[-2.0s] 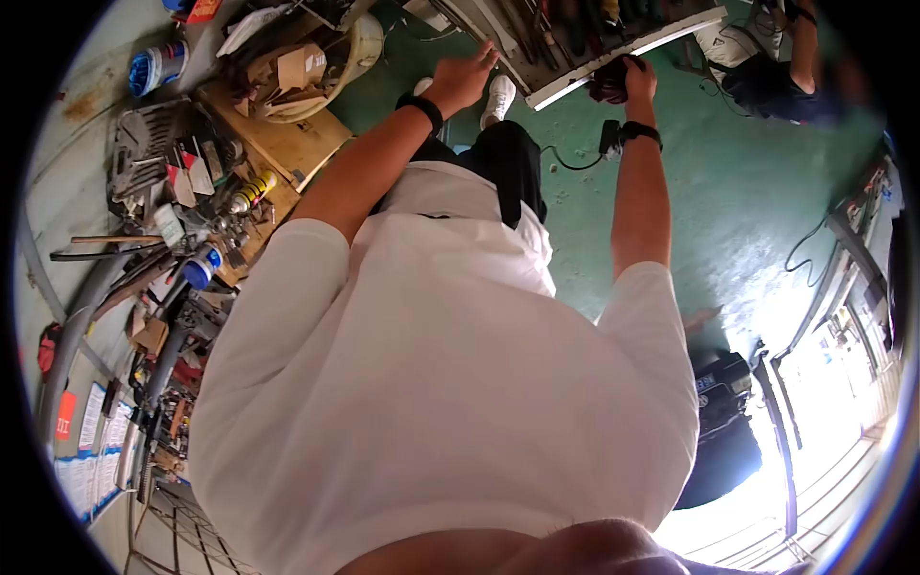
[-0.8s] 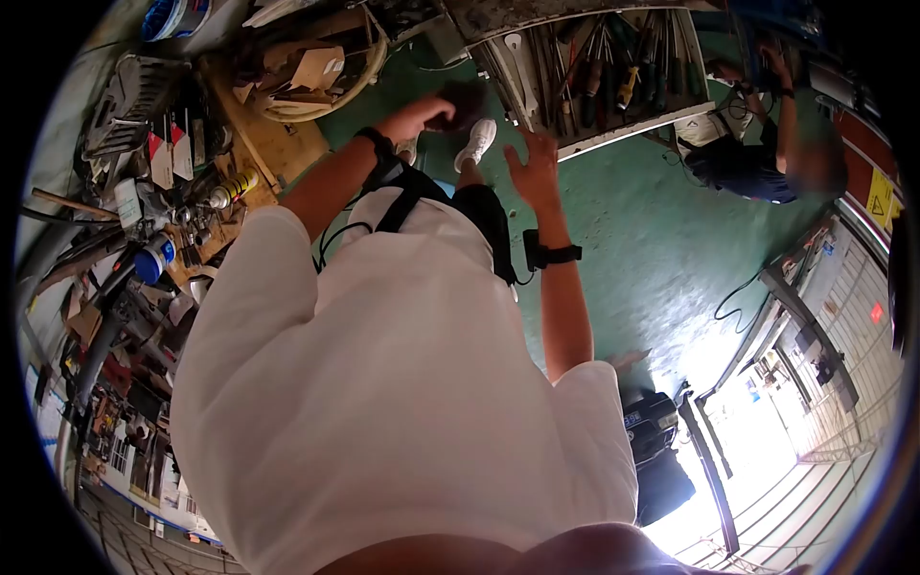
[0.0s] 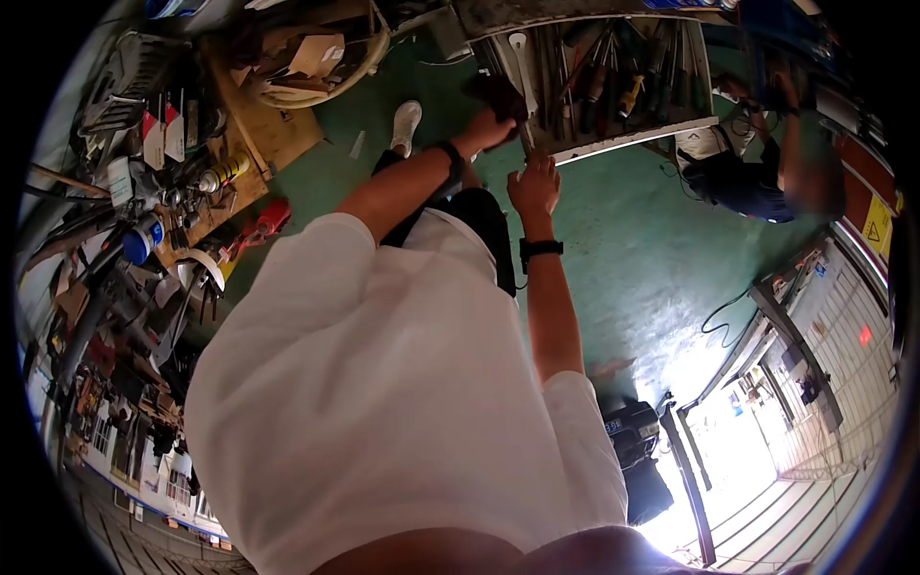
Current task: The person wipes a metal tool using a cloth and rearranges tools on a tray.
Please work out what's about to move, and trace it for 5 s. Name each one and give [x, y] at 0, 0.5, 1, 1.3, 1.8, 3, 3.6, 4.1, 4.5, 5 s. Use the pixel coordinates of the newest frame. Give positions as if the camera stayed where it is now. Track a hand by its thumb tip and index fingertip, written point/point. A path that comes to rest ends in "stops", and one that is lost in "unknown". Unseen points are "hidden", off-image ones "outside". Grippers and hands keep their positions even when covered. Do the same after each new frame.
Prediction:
dark maroon cloth: [496, 101] [460, 85] [450, 67] [522, 65] [528, 103] [496, 80] [524, 151] [512, 117] [506, 91] [483, 125]
metal T-handle socket wrench: hidden hidden hidden hidden hidden hidden hidden hidden [566, 101] [568, 77]
left hand: [514, 120]/[500, 116] [453, 106]/[451, 88] [456, 90]/[451, 60] [511, 89]/[512, 65] [509, 129]/[517, 107] [486, 62]/[480, 66] [544, 139]/[523, 145] [518, 94]/[498, 102] [514, 77]/[496, 79] [488, 113]/[473, 112]
right hand: [519, 174]/[537, 151] [547, 162]/[556, 150] [541, 153]/[545, 157] [544, 160]/[548, 159] [544, 159]/[546, 157] [542, 161]/[548, 149] [543, 173]/[546, 161] [546, 188]/[547, 175] [555, 154]/[560, 147] [552, 119]/[559, 116]

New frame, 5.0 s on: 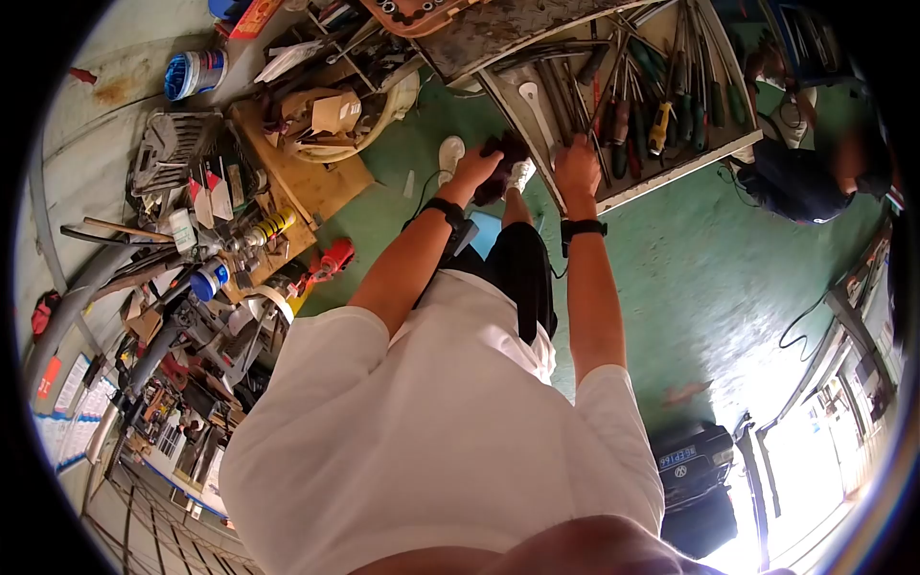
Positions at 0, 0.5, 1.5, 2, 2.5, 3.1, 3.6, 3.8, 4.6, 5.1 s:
dark maroon cloth: [500, 164] [472, 158] [480, 230] [466, 169] [439, 182] [523, 276] [537, 305] [540, 301] [513, 279] [513, 280]
metal T-handle socket wrench: [574, 98] [585, 124] [566, 289] [552, 253] [612, 233] [651, 277] [576, 283] [575, 287] [513, 314] [516, 273]
left hand: [500, 151]/[490, 151] [480, 143]/[481, 136] [481, 268]/[512, 227] [493, 192]/[479, 142] [468, 190]/[449, 134] [545, 310]/[543, 261] [551, 330]/[560, 293] [557, 317]/[554, 281] [549, 365]/[537, 310] [522, 253]/[470, 258]
right hand: [566, 148]/[575, 143] [596, 163]/[604, 163] [617, 333]/[637, 339] [606, 330]/[643, 300] [672, 363]/[672, 284] [473, 308]/[512, 252] [510, 290]/[529, 265] [518, 294]/[534, 268] [517, 278]/[531, 260] [545, 293]/[563, 270]

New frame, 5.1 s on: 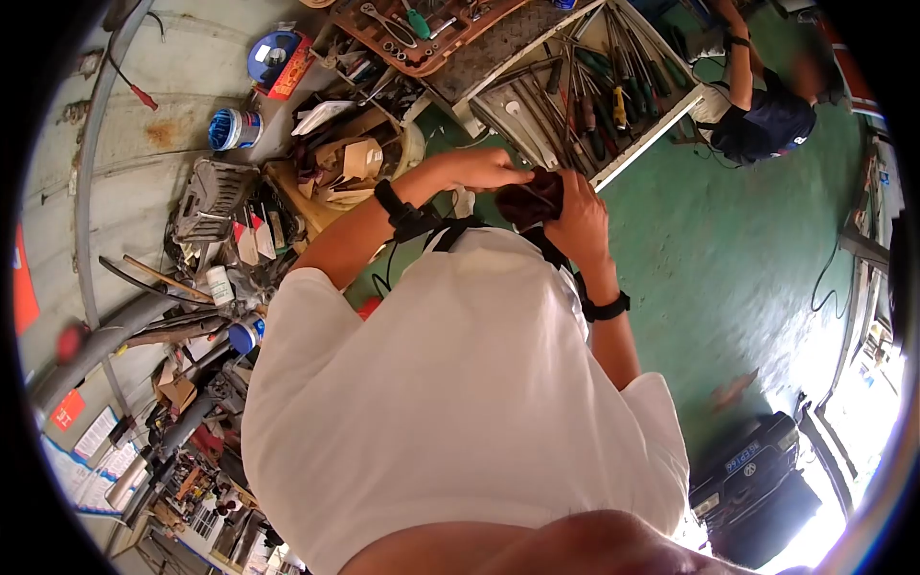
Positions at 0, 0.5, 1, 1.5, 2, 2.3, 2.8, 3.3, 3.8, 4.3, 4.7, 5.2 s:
dark maroon cloth: [529, 200] [602, 203] [604, 180] [612, 160] [636, 158] [624, 167] [684, 192] [624, 205] [695, 243] [725, 262] [711, 239] [589, 195]
metal T-handle socket wrench: [529, 190] [562, 169] [602, 139] [611, 110] [617, 136] [628, 146] [612, 181] [613, 193] [590, 209] [585, 221] [528, 133] [545, 164]
left hand: [530, 179]/[494, 195] [530, 155]/[524, 173] [554, 224]/[532, 217] [556, 183]/[545, 172] [554, 179]/[539, 172] [566, 192]/[552, 191] [536, 169]/[521, 202] [534, 153]/[510, 195] [493, 178]/[503, 215] [490, 190]/[481, 223] [460, 150]/[441, 184] [510, 180]/[478, 201]
right hand: [556, 207]/[561, 179] [599, 231]/[609, 193] [619, 197]/[582, 153] [676, 172]/[603, 117] [671, 168]/[643, 118] [617, 166]/[609, 136] [697, 197]/[692, 158] [608, 204]/[618, 174] [701, 260]/[710, 222] [741, 275]/[741, 246] [714, 233]/[729, 176] [580, 199]/[586, 181]

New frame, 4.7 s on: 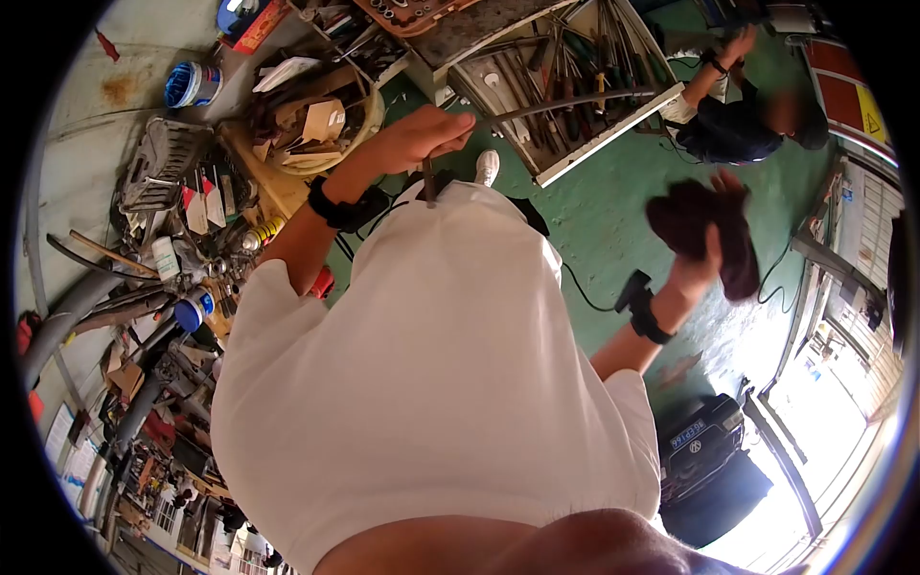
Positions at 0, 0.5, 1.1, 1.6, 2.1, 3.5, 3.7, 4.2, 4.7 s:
dark maroon cloth: [704, 233] [589, 177] [536, 151] [537, 155] [546, 143] [562, 117] [577, 102] [533, 124] [543, 114]
metal T-handle socket wrench: [543, 108] [549, 141] [542, 176] [524, 170] [528, 161] [611, 121] [590, 113] [580, 102] [536, 117]
left hand: [471, 115]/[438, 149] [514, 152]/[470, 171] [513, 182]/[494, 184] [500, 167]/[477, 169] [510, 161]/[474, 168] [511, 164]/[512, 147] [514, 155]/[506, 140] [498, 150]/[485, 141] [500, 145]/[485, 151]
right hand: [712, 228]/[725, 179] [580, 180]/[586, 163] [532, 176]/[536, 153] [556, 184]/[556, 157] [553, 166]/[563, 147] [582, 84]/[586, 70] [593, 69]/[604, 59] [562, 138]/[554, 95] [582, 83]/[568, 80]

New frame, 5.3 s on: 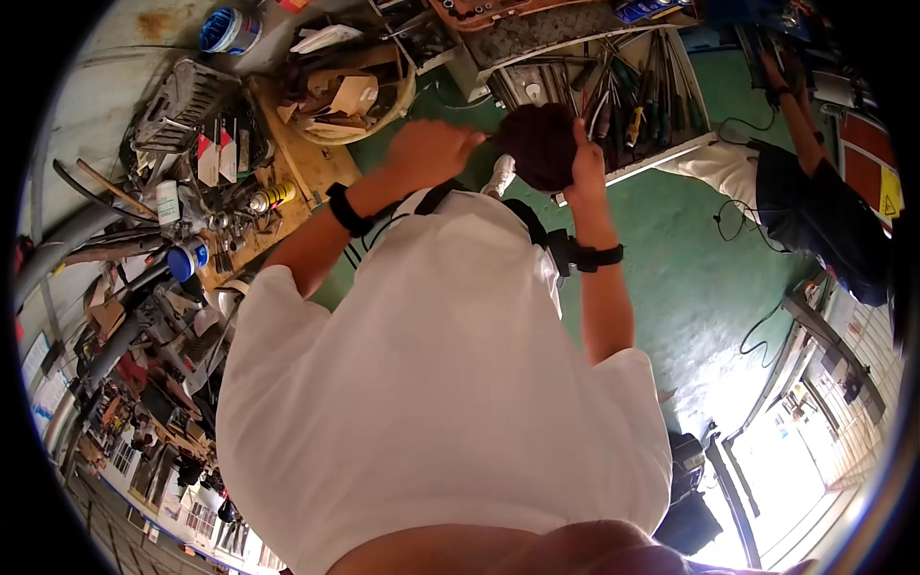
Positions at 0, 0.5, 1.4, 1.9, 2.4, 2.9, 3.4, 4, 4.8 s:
dark maroon cloth: [539, 145] [635, 150] [592, 166] [636, 120] [601, 146] [582, 155] [610, 151] [611, 176] [594, 204]
metal T-handle socket wrench: [515, 138] [480, 108] [526, 155] [532, 187] [546, 166] [527, 169] [532, 157] [554, 134] [566, 156]
left hand: [480, 139]/[459, 146] [423, 127]/[408, 135] [471, 163]/[446, 170] [478, 179]/[442, 179] [485, 164]/[457, 161] [473, 159]/[429, 161] [491, 155]/[443, 149] [478, 138]/[421, 135] [504, 162]/[457, 167]
right hand: [579, 122]/[560, 126] [680, 145]/[654, 125] [585, 135]/[594, 122] [624, 141]/[650, 113] [622, 155]/[622, 132] [614, 166]/[612, 125] [606, 154]/[614, 132] [617, 195]/[625, 154] [612, 186]/[621, 168]

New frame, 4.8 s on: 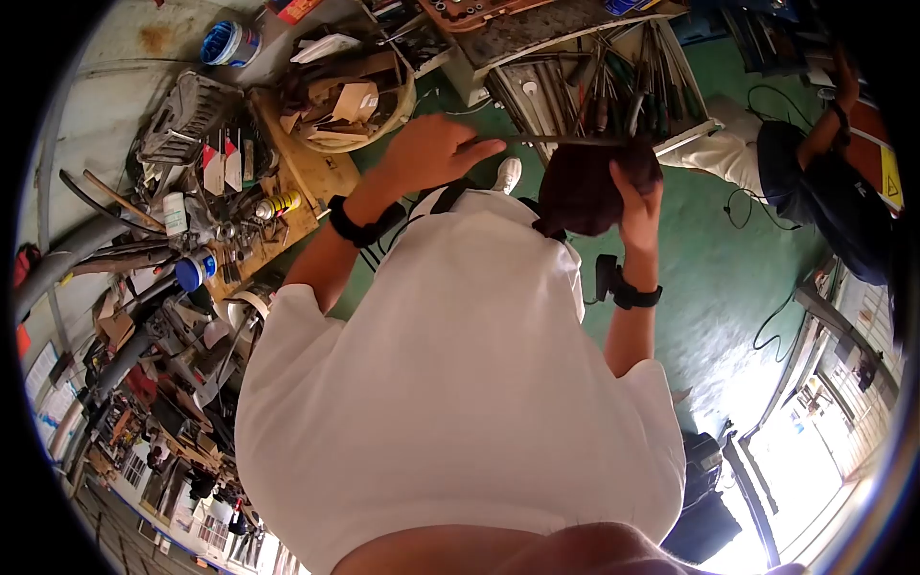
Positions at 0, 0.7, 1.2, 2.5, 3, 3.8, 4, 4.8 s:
dark maroon cloth: [594, 187] [637, 138] [621, 137] [645, 174] [622, 196] [627, 254] [669, 205] [596, 167]
metal T-handle socket wrench: [561, 139] [575, 137] [563, 138] [564, 156] [551, 158] [547, 126] [530, 97] [517, 148]
left hand: [499, 147]/[454, 157] [518, 163]/[481, 180] [522, 158]/[474, 179] [523, 163]/[472, 173] [513, 162]/[473, 170] [496, 137]/[454, 143] [481, 118]/[443, 136] [467, 155]/[432, 138]
right hand: [610, 167]/[618, 150] [627, 147]/[656, 127] [621, 143]/[638, 127] [642, 186]/[650, 166] [624, 221]/[624, 198] [613, 270]/[620, 244] [680, 220]/[690, 173] [577, 189]/[598, 144]

